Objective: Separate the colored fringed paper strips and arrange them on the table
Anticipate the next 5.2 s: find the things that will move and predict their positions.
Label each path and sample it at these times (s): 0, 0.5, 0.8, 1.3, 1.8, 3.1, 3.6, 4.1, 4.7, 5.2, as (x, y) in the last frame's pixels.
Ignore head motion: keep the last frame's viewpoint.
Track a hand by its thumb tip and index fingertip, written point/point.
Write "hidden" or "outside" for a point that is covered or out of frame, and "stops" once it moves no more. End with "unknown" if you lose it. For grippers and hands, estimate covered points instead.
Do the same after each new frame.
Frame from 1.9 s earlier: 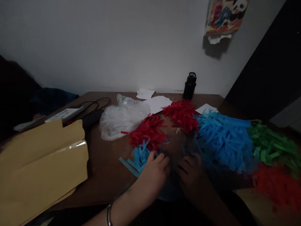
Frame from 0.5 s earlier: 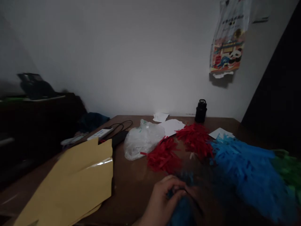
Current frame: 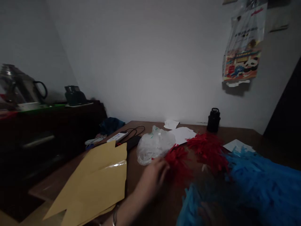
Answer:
blue fringed paper tassel: (193, 211) (191, 204) (194, 209) (198, 212) (199, 215) (198, 220) (197, 220) (196, 219) (196, 219) (205, 192)
left hand: (168, 169)/(169, 174) (157, 149)/(157, 147) (167, 163)/(165, 163) (199, 201)/(194, 204) (200, 210)/(195, 217) (201, 212)/(194, 219) (201, 215)/(194, 217) (192, 211)/(194, 221) (184, 199)/(189, 205) (178, 173)/(177, 178)

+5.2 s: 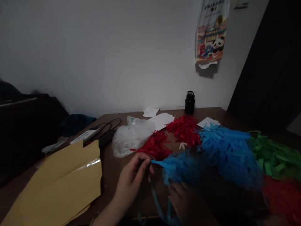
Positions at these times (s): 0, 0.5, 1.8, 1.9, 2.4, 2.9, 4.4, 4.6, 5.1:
blue fringed paper tassel: (176, 168) (144, 128) (156, 137) stops
blue fringed paper tassel: (167, 207) (180, 175) (181, 186) (178, 185) (182, 178) (177, 178) stops
left hand: (150, 159)/(150, 164) (126, 126)/(125, 128) (176, 219)/(172, 191) (158, 193)/(158, 176) (178, 217)/(189, 197) (165, 178)/(165, 183) (168, 189)/(166, 194) (163, 184)/(164, 190) (162, 180)/(162, 180)
right hand: (170, 192)/(167, 192) (172, 197)/(169, 196) (203, 202)/(189, 191) (203, 204)/(189, 194) (200, 207)/(185, 198) (190, 172)/(188, 176) (193, 181)/(188, 187) (192, 175)/(191, 182) (189, 170)/(186, 171)

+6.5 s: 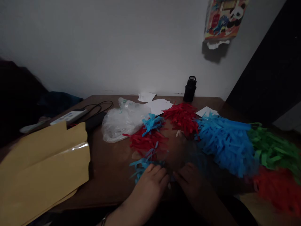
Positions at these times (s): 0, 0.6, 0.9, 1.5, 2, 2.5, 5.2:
blue fringed paper tassel: (170, 176) (171, 177) (173, 176) (165, 174) (170, 173) (171, 171) (166, 189)
left hand: (167, 183)/(169, 186) (156, 176)/(159, 179) (159, 178)/(163, 177) (161, 176)/(163, 180) (159, 173)/(161, 173) (166, 174)/(167, 176) (158, 193)/(157, 188)
right hand: (179, 178)/(174, 178) (187, 169)/(184, 173) (185, 167)/(180, 171) (168, 172)/(170, 181) (185, 168)/(182, 172) (177, 172)/(172, 173) (170, 194)/(165, 189)

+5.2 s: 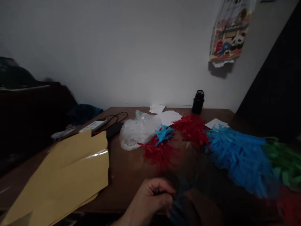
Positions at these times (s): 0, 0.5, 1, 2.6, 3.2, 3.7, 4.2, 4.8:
blue fringed paper tassel: (180, 201) (185, 197) (186, 198) (168, 169) (166, 141) stops
large blue fringed paper bundle: (241, 157) (241, 157) (241, 157) (241, 157) (241, 157) (220, 144) (192, 126) (197, 125)
green fringed paper bundle: (285, 162) (285, 162) (285, 162) (285, 162) (285, 162) (254, 157) (251, 158) (251, 160)
left hand: (175, 201)/(173, 197) (173, 194)/(176, 204) (175, 204)/(178, 212) unknown
right hand: (184, 206)/(179, 200) (184, 207)/(182, 211) (184, 210)/(188, 223) (191, 203)/(194, 175) outside (275, 150)/(279, 150) (269, 140)/(270, 138) (261, 138)/(260, 136)

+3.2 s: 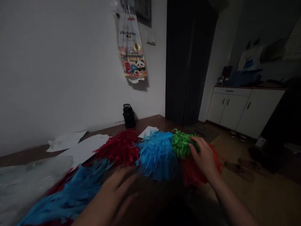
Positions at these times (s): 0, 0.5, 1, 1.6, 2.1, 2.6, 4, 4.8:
large blue fringed paper bundle: (158, 154) (149, 154) (119, 149) (119, 149) (116, 157) stops
green fringed paper bundle: (184, 144) (176, 148) (174, 150) (174, 152) (143, 179) outside (106, 221) (108, 221)
left hand: (133, 190)/(141, 175) (144, 142)/(148, 137) (123, 144)/(127, 137) (139, 151)/(141, 145) (139, 159)/(145, 162) (90, 217)/(113, 206) outside outside
right hand: (191, 144)/(190, 139) (180, 139)/(182, 138) (176, 134)/(177, 132) (172, 135)/(172, 133) (152, 138)/(145, 137) (114, 214)/(109, 221) outside outside

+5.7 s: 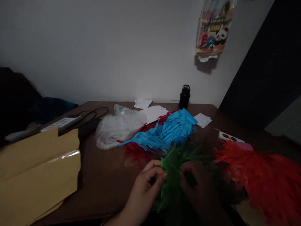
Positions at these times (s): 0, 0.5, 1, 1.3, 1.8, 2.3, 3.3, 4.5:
left hand: (167, 173)/(168, 183) (169, 175)/(168, 185) (170, 177)/(170, 184) (171, 177)/(171, 184) (170, 176)/(170, 186) (170, 176)/(170, 185) (172, 181)/(171, 182) (171, 179)/(172, 183)
right hand: (184, 173)/(182, 176) (174, 185)/(173, 185) (176, 180)/(174, 186) (175, 181)/(175, 187) (175, 182)/(175, 186) (177, 179)/(178, 186) (180, 178)/(178, 185) (178, 181)/(179, 184)

